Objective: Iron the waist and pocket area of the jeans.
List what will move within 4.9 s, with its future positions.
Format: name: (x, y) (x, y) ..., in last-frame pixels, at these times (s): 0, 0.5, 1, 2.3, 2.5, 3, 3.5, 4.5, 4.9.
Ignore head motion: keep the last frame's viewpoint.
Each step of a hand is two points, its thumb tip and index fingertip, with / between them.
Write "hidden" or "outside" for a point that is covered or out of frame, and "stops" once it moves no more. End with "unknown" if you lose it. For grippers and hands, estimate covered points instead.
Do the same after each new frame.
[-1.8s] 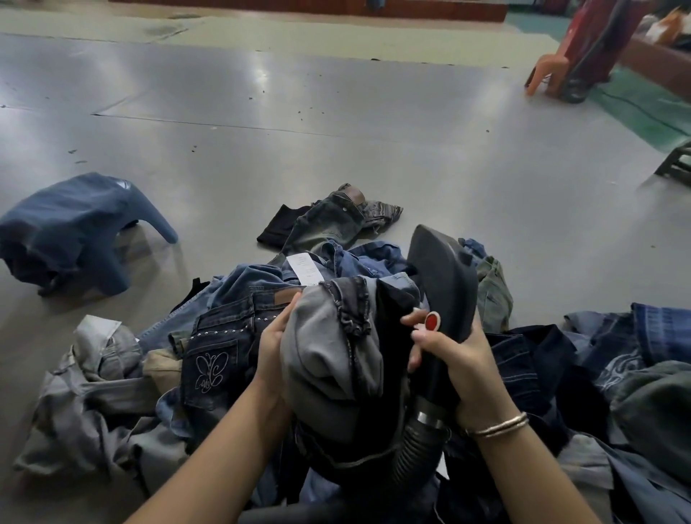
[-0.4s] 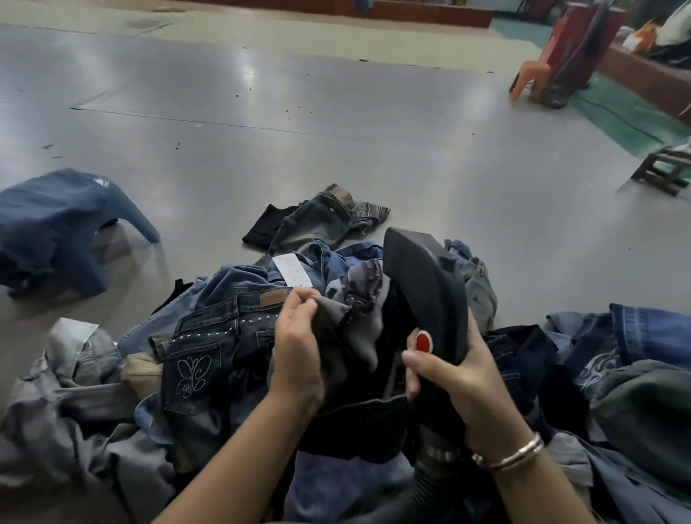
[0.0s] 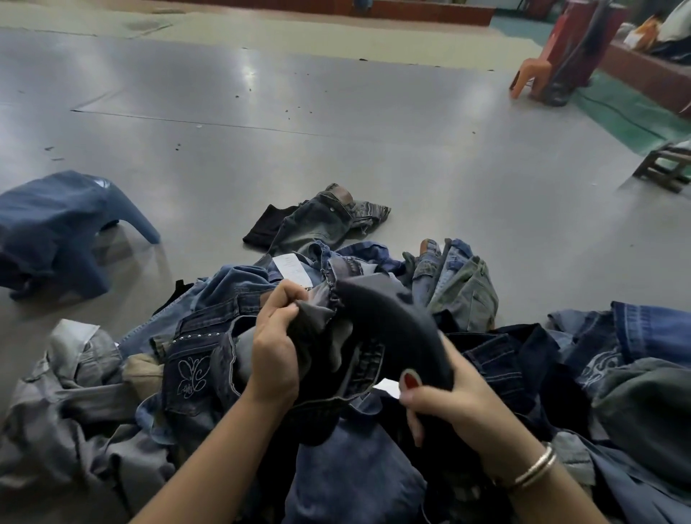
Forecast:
black handheld steamer with hose: (419, 351) (421, 353) (479, 322) (419, 350) (414, 344) (459, 325) (467, 324) (508, 305) (474, 305)
black jeans with gray inside: (322, 367) (334, 376) (349, 367) (335, 379) (339, 370) (376, 382) (381, 371) (388, 359) (392, 390)
left hand: (298, 306)/(308, 306) (310, 312)/(315, 315) (297, 297)/(300, 305) (296, 382)/(293, 363) (352, 345)/(354, 350) (342, 376)/(351, 382) (348, 365)/(357, 349) (362, 387)/(369, 378) (359, 334)/(374, 306)
right hand: (398, 405)/(392, 333) (402, 404)/(391, 326) (434, 348)/(450, 315) (392, 375)/(406, 345) (375, 349)/(403, 329) (425, 345)/(440, 318) (429, 346)/(437, 312) (465, 333)/(460, 299) (444, 345)/(434, 310)

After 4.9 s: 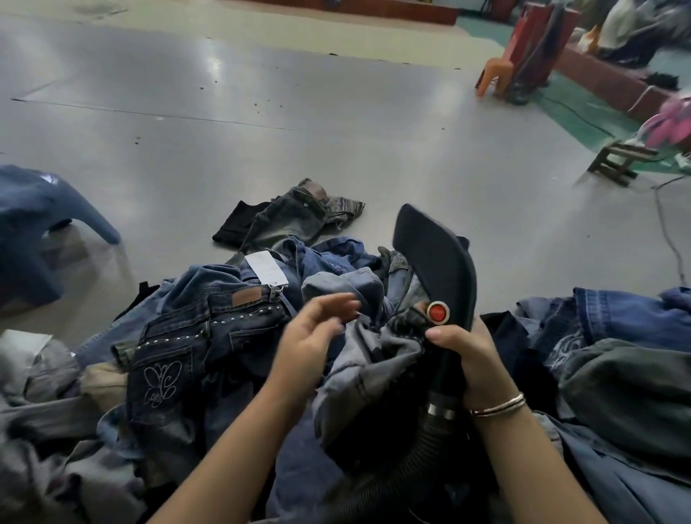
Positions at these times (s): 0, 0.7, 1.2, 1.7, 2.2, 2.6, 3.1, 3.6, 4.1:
black handheld steamer with hose: (451, 294) (416, 317) (439, 297) (418, 342) (451, 320) (448, 321) (445, 281) (473, 306) (422, 361)
black jeans with gray inside: (373, 384) (350, 403) (355, 397) (361, 400) (362, 397) (356, 385) (355, 374) (350, 357) (321, 351)
left hand: (337, 328)/(352, 299) (364, 330)/(352, 324) (371, 330)/(385, 332) (343, 348)/(362, 315) (339, 355)/(364, 322) (332, 332)/(353, 305) (367, 364)/(371, 352) (300, 275)/(352, 281) (279, 276)/(337, 278)
right hand: (423, 335)/(411, 300) (383, 350)/(398, 297) (403, 323)/(417, 278) (405, 406)/(383, 328) (434, 368)/(431, 340) (416, 361)/(422, 315) (406, 311)/(422, 275) (442, 354)/(444, 318) (416, 422)/(391, 337)

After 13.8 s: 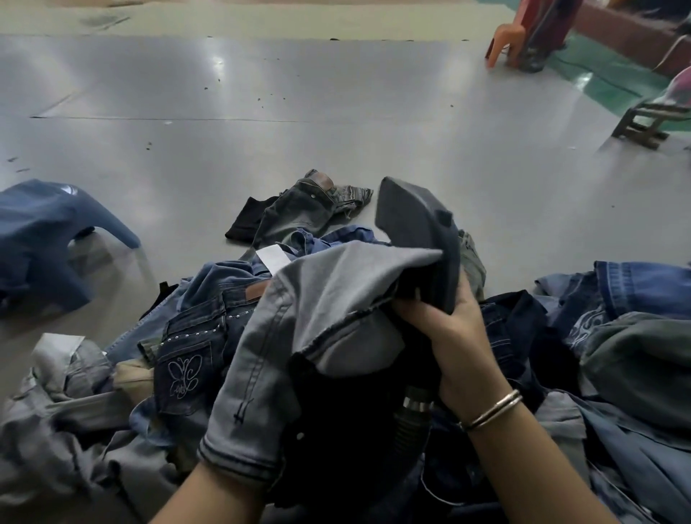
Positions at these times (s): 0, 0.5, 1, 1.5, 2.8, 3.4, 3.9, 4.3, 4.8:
black handheld steamer with hose: hidden hidden (611, 236) (477, 269) (449, 333) (420, 348) (427, 338) (424, 365) (398, 381)
black jeans with gray inside: hidden hidden (379, 352) (354, 363) (324, 326) (328, 339) (332, 341) (332, 355) (323, 358)

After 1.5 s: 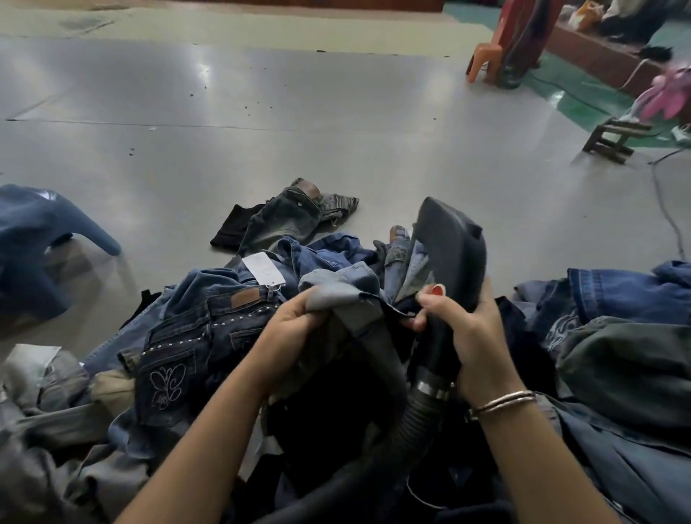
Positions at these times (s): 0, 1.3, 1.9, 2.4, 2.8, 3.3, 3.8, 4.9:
black handheld steamer with hose: (457, 276) (431, 337) (404, 353) (410, 342) (408, 368) (383, 383) (376, 377) (396, 370)
black jeans with gray inside: (340, 367) (311, 332) (314, 346) (318, 347) (318, 360) (309, 363) (306, 367) (308, 352)
left hand: (338, 318)/(357, 296) (300, 300)/(309, 306) (288, 309)/(292, 301) (319, 335)/(327, 313) (319, 356)/(336, 324) (304, 352)/(317, 320) (305, 362)/(323, 327) (322, 432)/(310, 409)
right hand: (415, 297)/(431, 275) (399, 364)/(412, 329) (375, 390)/(385, 342) (377, 381)/(392, 328) (379, 415)/(385, 355) (370, 449)/(362, 389) (362, 439)/(350, 379) (372, 399)/(377, 369)

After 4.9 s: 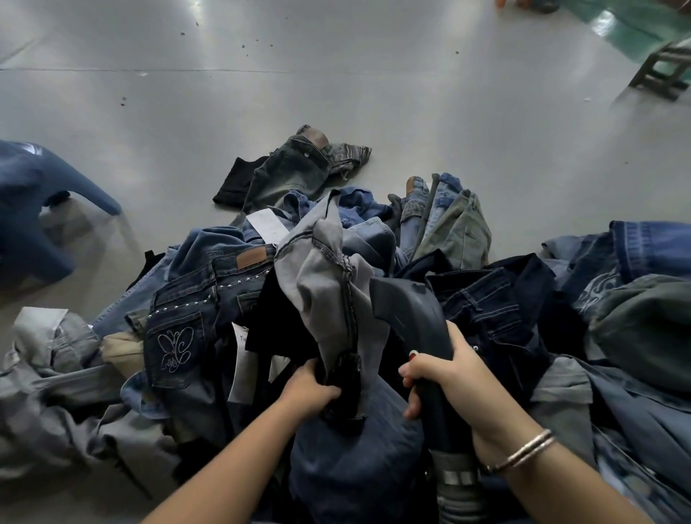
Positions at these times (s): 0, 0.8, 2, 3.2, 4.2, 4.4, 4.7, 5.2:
black handheld steamer with hose: (425, 337) (419, 378) (426, 340) (459, 327) (476, 318) (447, 325) (472, 287) (480, 262)
black jeans with gray inside: (322, 313) (346, 318) (358, 315) (375, 324) (372, 322) (363, 331) (383, 335) (379, 350)
left hand: (339, 395)/(326, 372) (325, 314)/(338, 321) (328, 294)/(327, 299) (343, 314)/(345, 286) (339, 313)/(341, 284) (341, 315)/(340, 285) (362, 328)/(369, 287) (364, 325)/(316, 358)
right hand: (398, 369)/(403, 336) (404, 445)/(394, 380) (401, 399)/(406, 349) (441, 385)/(431, 332) (447, 381)/(447, 328) (428, 373)/(426, 324) (435, 334)/(444, 278) (445, 292)/(463, 262)

